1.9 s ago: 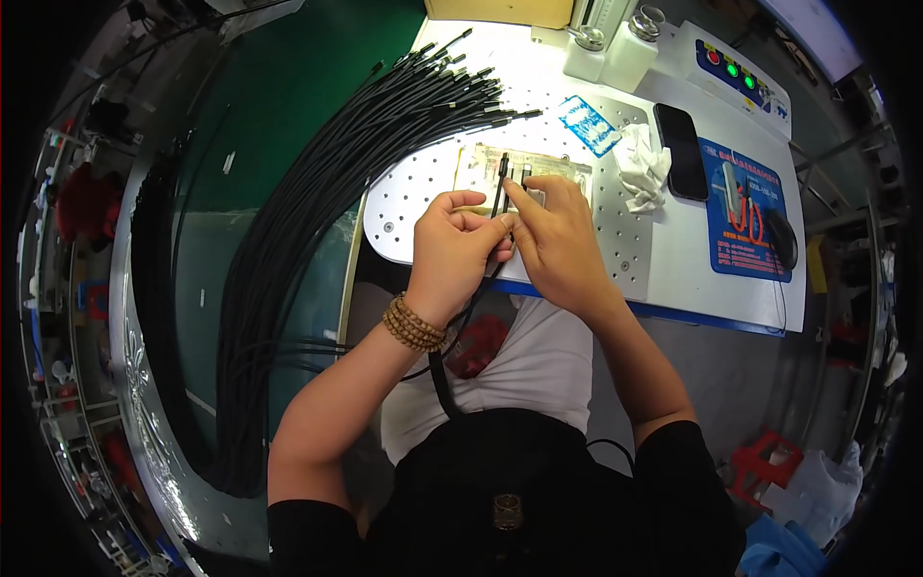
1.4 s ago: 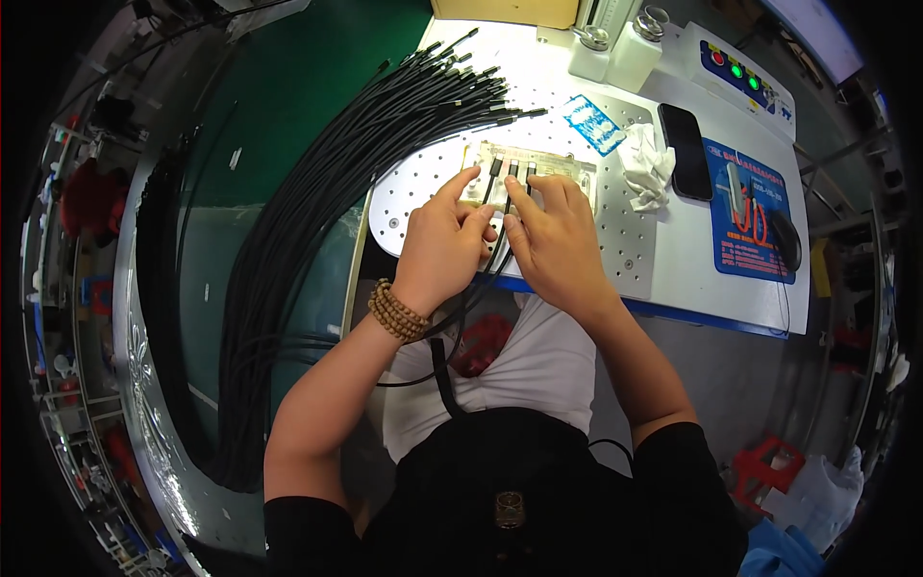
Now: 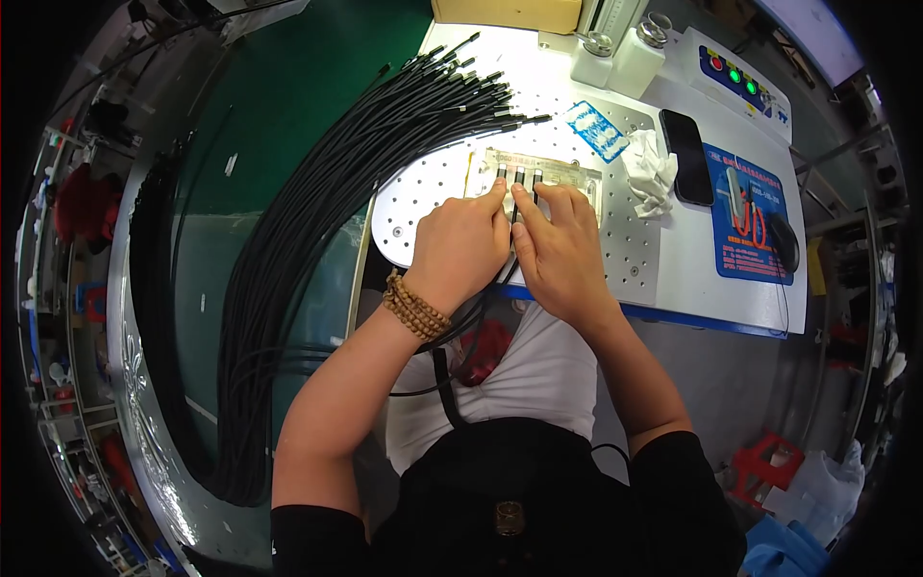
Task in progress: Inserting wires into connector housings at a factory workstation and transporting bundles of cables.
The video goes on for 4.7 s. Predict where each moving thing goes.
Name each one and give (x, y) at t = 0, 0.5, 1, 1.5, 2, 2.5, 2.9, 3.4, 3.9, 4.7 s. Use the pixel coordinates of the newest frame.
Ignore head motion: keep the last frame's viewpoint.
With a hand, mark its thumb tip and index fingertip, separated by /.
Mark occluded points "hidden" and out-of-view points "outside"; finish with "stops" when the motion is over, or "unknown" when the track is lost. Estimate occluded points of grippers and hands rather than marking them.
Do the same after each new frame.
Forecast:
bunch of black cables: (508, 268) (508, 269) (518, 254) (466, 379) stops
bunch of black cables: hidden hidden hidden hidden (305, 158) (451, 253) (510, 249) (499, 237) (520, 226) (520, 232)
left hand: (500, 213)/(504, 189) (501, 213)/(503, 189) (510, 246)/(499, 185) (515, 303)/(535, 270) (301, 156)/(294, 154) (402, 337)/(402, 302) (508, 265)/(521, 278) (509, 231)/(512, 234) (531, 222)/(533, 227) (525, 223)/(526, 227)

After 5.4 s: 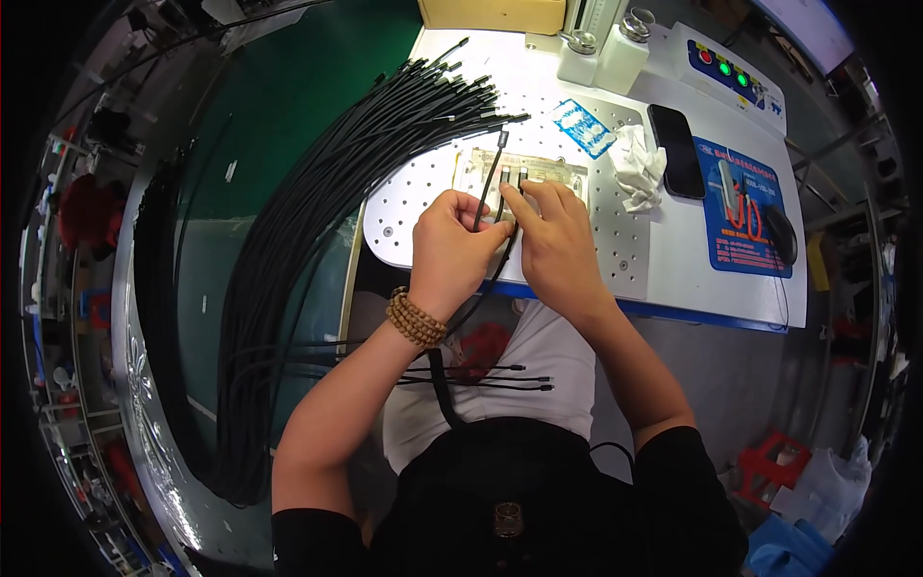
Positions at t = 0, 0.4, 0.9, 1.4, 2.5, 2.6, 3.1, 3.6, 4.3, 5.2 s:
bunch of black cables: (500, 252) (498, 253) (491, 255) (500, 254) (509, 253) (510, 253) (507, 242) (511, 231) (410, 368) hidden
bunch of black cables: hidden hidden hidden hidden hidden hidden hidden hidden (322, 166) (506, 247)
left hand: (508, 226)/(484, 219) (489, 211)/(482, 208) (469, 232)/(468, 204) (486, 232)/(482, 191) (488, 240)/(482, 182) (488, 240)/(483, 181) (493, 239)/(484, 183) (501, 238)/(491, 177) (315, 172)/(308, 165) (500, 257)/(514, 269)
right hand: (533, 227)/(510, 188) (529, 224)/(507, 188) (531, 225)/(507, 187) (531, 227)/(507, 188) (530, 230)/(509, 188) (530, 229)/(508, 187) (529, 229)/(507, 187) (528, 229)/(510, 180) (542, 386)/(538, 348) (564, 159)/(525, 144)

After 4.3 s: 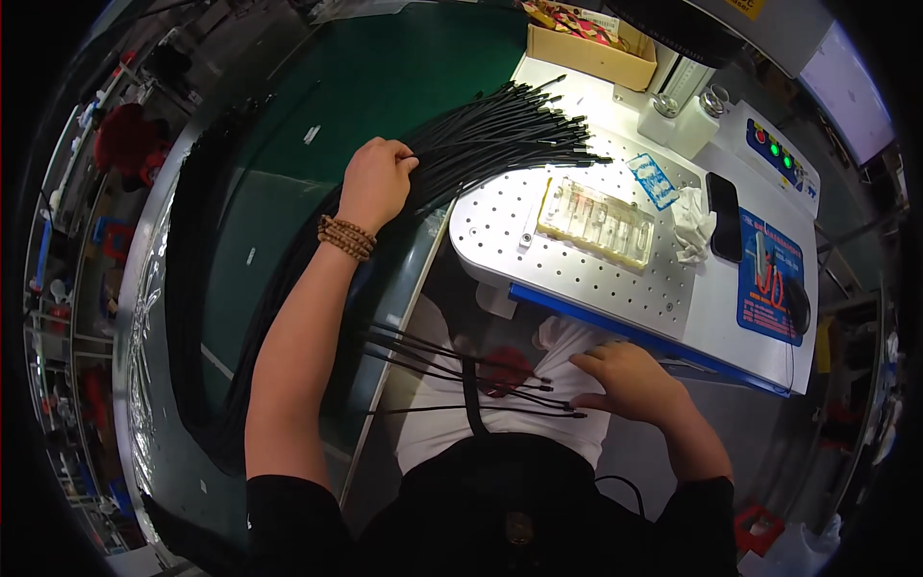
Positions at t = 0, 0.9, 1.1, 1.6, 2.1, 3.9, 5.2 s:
bunch of black cables: (417, 156) (582, 271) (574, 266) (579, 262) (567, 265) (572, 278) (572, 275)
left hand: (409, 159)/(402, 151) (576, 279)/(583, 292) (573, 276)/(576, 278) (592, 242)/(589, 245) (571, 237)/(566, 234) (562, 229)/(563, 214) (565, 232)/(563, 222)
right hand: (576, 406)/(578, 371) (646, 206)/(613, 186) (657, 221)/(630, 196) (616, 265)/(604, 228) (607, 262)/(597, 227) (596, 259)/(587, 218) unknown

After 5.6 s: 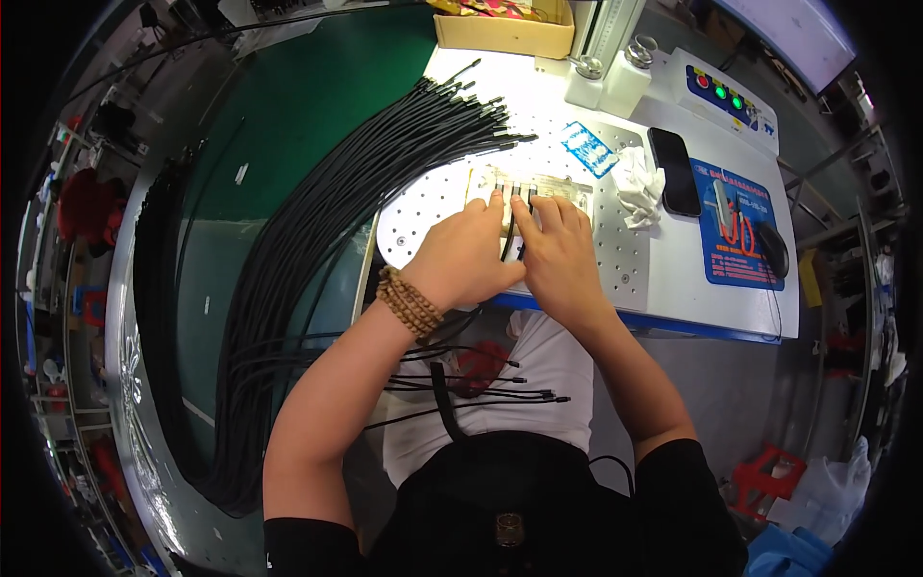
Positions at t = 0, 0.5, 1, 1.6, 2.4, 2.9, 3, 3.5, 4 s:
bunch of black cables: (511, 252) (519, 323) (406, 360) hidden hidden hidden hidden hidden hidden
bunch of black cables: hidden hidden (336, 178) (507, 271) (512, 249) (510, 251) (507, 253) (504, 267) (504, 269)
left hand: (505, 248)/(495, 200) (502, 286)/(490, 262) (336, 187)/(330, 188) (458, 381)/(461, 343) (519, 230)/(521, 229) (512, 226)/(511, 225) (502, 225)/(498, 221) (511, 229)/(511, 234) (486, 232)/(489, 233)
right hand: (535, 242)/(517, 199) (554, 297)/(538, 266) (498, 374)/(485, 336) (509, 164)/(484, 165) (553, 238)/(535, 208) (553, 239)/(532, 206) (549, 240)/(527, 209) (540, 238)/(519, 204) (539, 236)/(517, 204)

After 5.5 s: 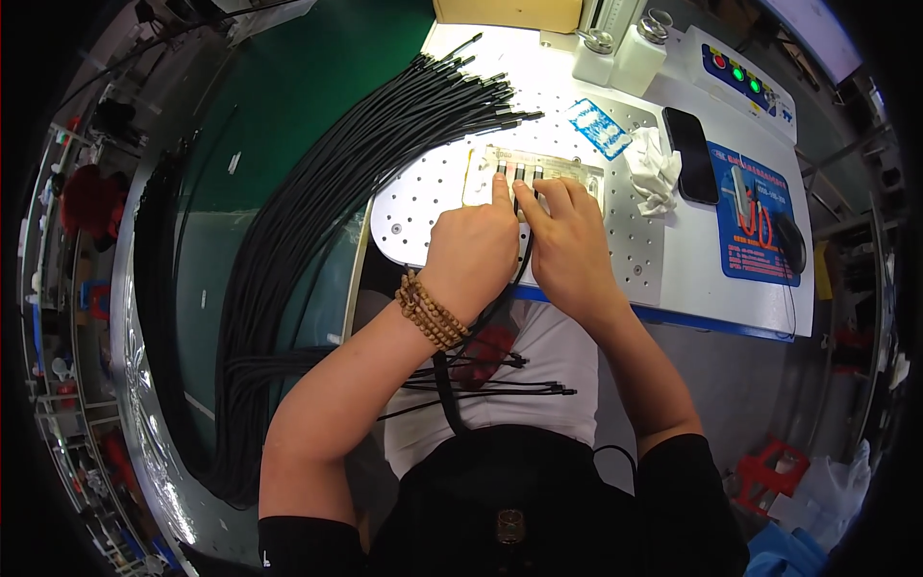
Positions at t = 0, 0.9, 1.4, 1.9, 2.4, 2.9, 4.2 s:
bunch of black cables: (524, 260) (526, 257) (528, 257) (524, 249) (513, 349) (428, 360) hidden
bunch of black cables: hidden hidden hidden hidden hidden (367, 164) (525, 250)
left hand: (498, 230)/(493, 180) (504, 229)/(498, 180) (504, 230)/(498, 180) (514, 257)/(502, 181) (459, 254)/(444, 229) (377, 196)/(379, 194) (528, 265)/(529, 264)

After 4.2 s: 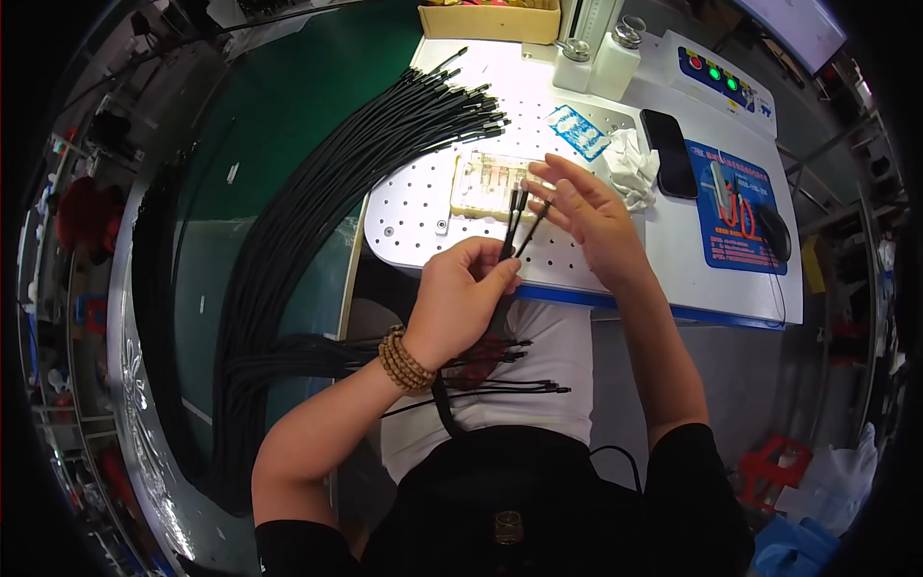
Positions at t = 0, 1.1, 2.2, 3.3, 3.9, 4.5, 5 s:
bunch of black cables: (511, 248) (492, 249) (493, 255) (508, 260) (510, 258) (509, 233) (433, 354)
left hand: (514, 261)/(514, 262) (492, 213)/(493, 215) (491, 216)/(483, 186) (487, 209)/(485, 190) (488, 209)/(487, 191) (505, 236)/(491, 187) (391, 198)/(374, 189)
right hand: (558, 187)/(540, 163) (533, 225)/(510, 192) (531, 223)/(504, 189) (531, 226)/(504, 188) (530, 225)/(504, 187) (530, 220)/(506, 172) (570, 365)/(561, 344)

